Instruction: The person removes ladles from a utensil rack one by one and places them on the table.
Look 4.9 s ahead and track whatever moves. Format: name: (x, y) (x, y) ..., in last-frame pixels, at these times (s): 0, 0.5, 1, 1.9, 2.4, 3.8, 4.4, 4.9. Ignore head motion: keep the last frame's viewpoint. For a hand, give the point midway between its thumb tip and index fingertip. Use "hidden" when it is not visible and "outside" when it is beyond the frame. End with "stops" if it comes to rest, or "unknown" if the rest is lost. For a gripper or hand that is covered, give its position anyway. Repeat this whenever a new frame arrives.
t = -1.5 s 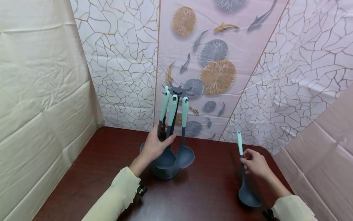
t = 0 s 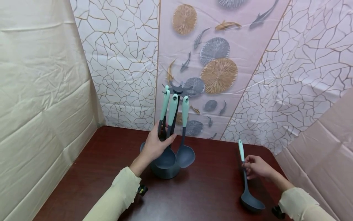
gray ladle with mint handle: (245, 178) (245, 179) (245, 179) (248, 182) (248, 184) stops
right hand: (246, 164) (246, 165) (245, 164) (248, 169) (248, 170) (250, 174) (248, 174) (246, 170)

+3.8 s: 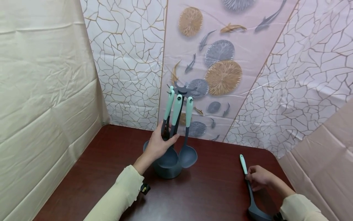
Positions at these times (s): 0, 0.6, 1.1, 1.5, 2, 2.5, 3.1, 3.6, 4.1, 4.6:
right hand: (252, 177) (250, 177) (249, 172) (248, 166) (248, 157) (242, 157) (238, 157) (236, 153) (233, 152) (229, 152)

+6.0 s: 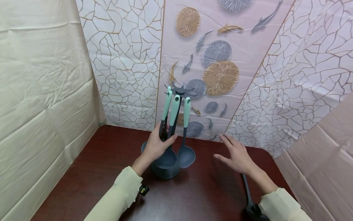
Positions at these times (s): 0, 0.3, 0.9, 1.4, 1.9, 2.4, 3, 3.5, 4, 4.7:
right hand: (220, 144) (220, 143) (218, 140) (214, 138) (210, 137) (206, 135) (202, 133) (201, 130) (200, 126) (195, 123)

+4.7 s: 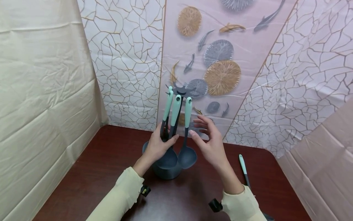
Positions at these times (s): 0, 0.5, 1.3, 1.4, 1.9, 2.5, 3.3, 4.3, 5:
gray ladle with mint handle: (186, 135) (186, 135) (186, 135) (186, 135) (186, 136) (186, 139) (188, 140) (190, 141) (192, 142)
right hand: (197, 123) (190, 124) (188, 130) (189, 131) (188, 132) (189, 136) (190, 136) (192, 137) (194, 139)

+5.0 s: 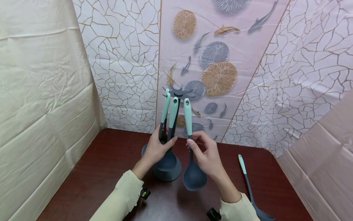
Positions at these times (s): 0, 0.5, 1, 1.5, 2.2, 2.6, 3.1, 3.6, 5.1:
gray ladle with mint handle: (190, 143) (191, 144) (195, 148) (202, 144) (212, 141) (220, 141) (227, 141) (233, 140) (232, 157)
right hand: (192, 139) (193, 140) (197, 144) (204, 140) (214, 138) (223, 138) (230, 136) (236, 135) (234, 148)

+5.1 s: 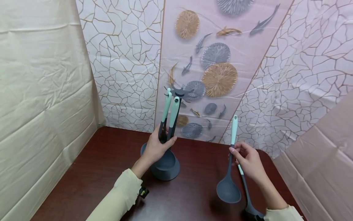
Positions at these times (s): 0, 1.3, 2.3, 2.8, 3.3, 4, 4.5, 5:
gray ladle with mint handle: (231, 157) (228, 169) (228, 175) (228, 179) (228, 181) (228, 184) (229, 186) (230, 186)
right hand: (233, 149) (230, 159) (230, 165) (230, 169) (229, 171) (229, 173) (229, 175) (230, 177)

